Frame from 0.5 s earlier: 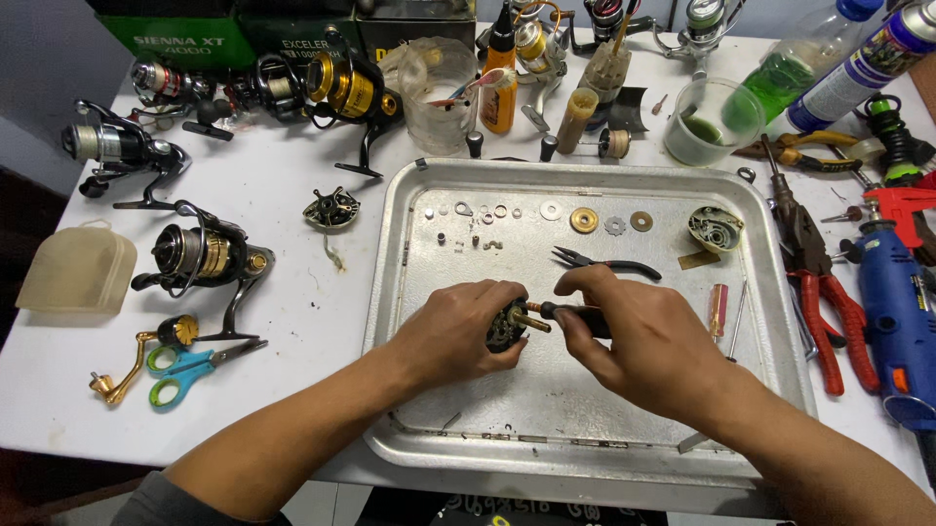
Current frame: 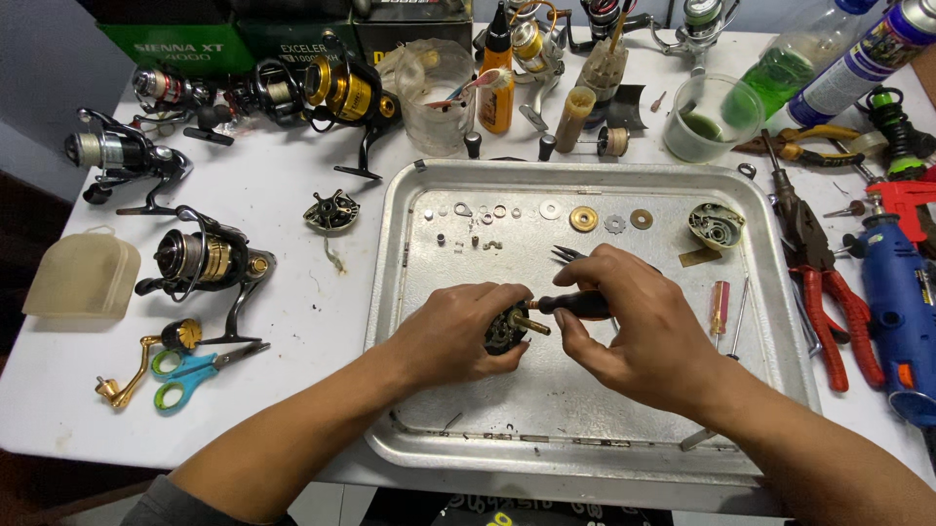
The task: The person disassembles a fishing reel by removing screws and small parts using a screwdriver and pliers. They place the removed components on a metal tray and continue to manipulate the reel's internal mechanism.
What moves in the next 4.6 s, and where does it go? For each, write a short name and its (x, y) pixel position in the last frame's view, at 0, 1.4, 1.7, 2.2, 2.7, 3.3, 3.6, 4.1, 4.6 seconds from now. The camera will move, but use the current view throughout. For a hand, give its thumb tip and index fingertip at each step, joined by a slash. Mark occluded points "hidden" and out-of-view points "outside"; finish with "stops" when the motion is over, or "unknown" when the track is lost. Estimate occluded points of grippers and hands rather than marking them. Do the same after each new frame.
black fishing reel body with exposed gears: (506, 327) (504, 338) (502, 338) (502, 337) (503, 336) (502, 336) (502, 333) (497, 323) (492, 311)
black and orange screwdriver: (576, 304) (573, 324) (573, 321) (571, 323) (574, 324) (576, 318) (584, 313) (622, 269) (588, 325)
left hand: (522, 346)/(531, 292) (524, 364)/(542, 314) (524, 364)/(543, 311) (523, 362)/(541, 310) (524, 362)/(542, 312) (524, 360)/(541, 308) (527, 360)/(544, 306) (523, 350)/(537, 294) (523, 342)/(529, 269)
right hand: (554, 312)/(554, 280) (559, 329)/(546, 288) (559, 327)/(548, 284) (552, 335)/(545, 283) (550, 331)/(547, 290) (566, 317)/(563, 274) (581, 319)/(569, 271) (627, 263)/(621, 248) (545, 312)/(536, 289)

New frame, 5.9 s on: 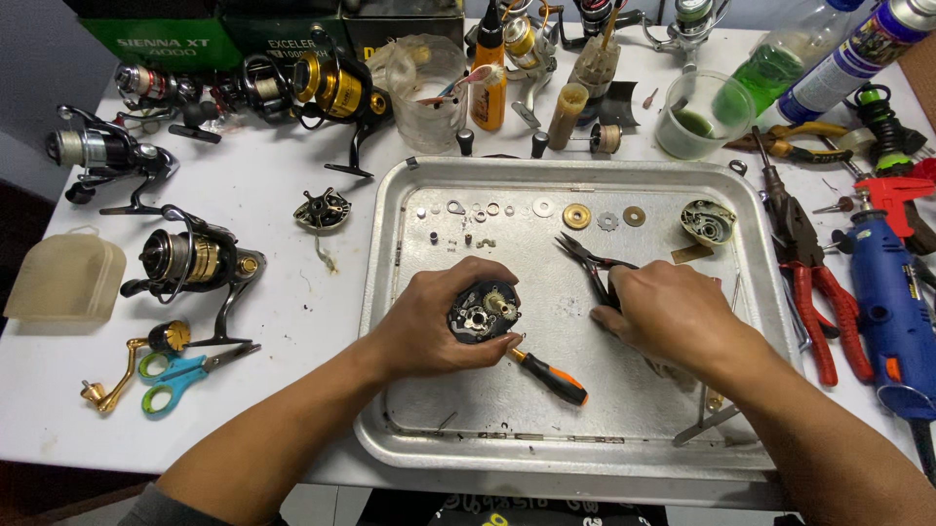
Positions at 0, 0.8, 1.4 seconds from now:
small black needle-nose pliers: (597, 266) (602, 258) (806, 204)
right hand: (608, 315)/(630, 302) (628, 285)/(639, 275) (803, 244)/(823, 244)

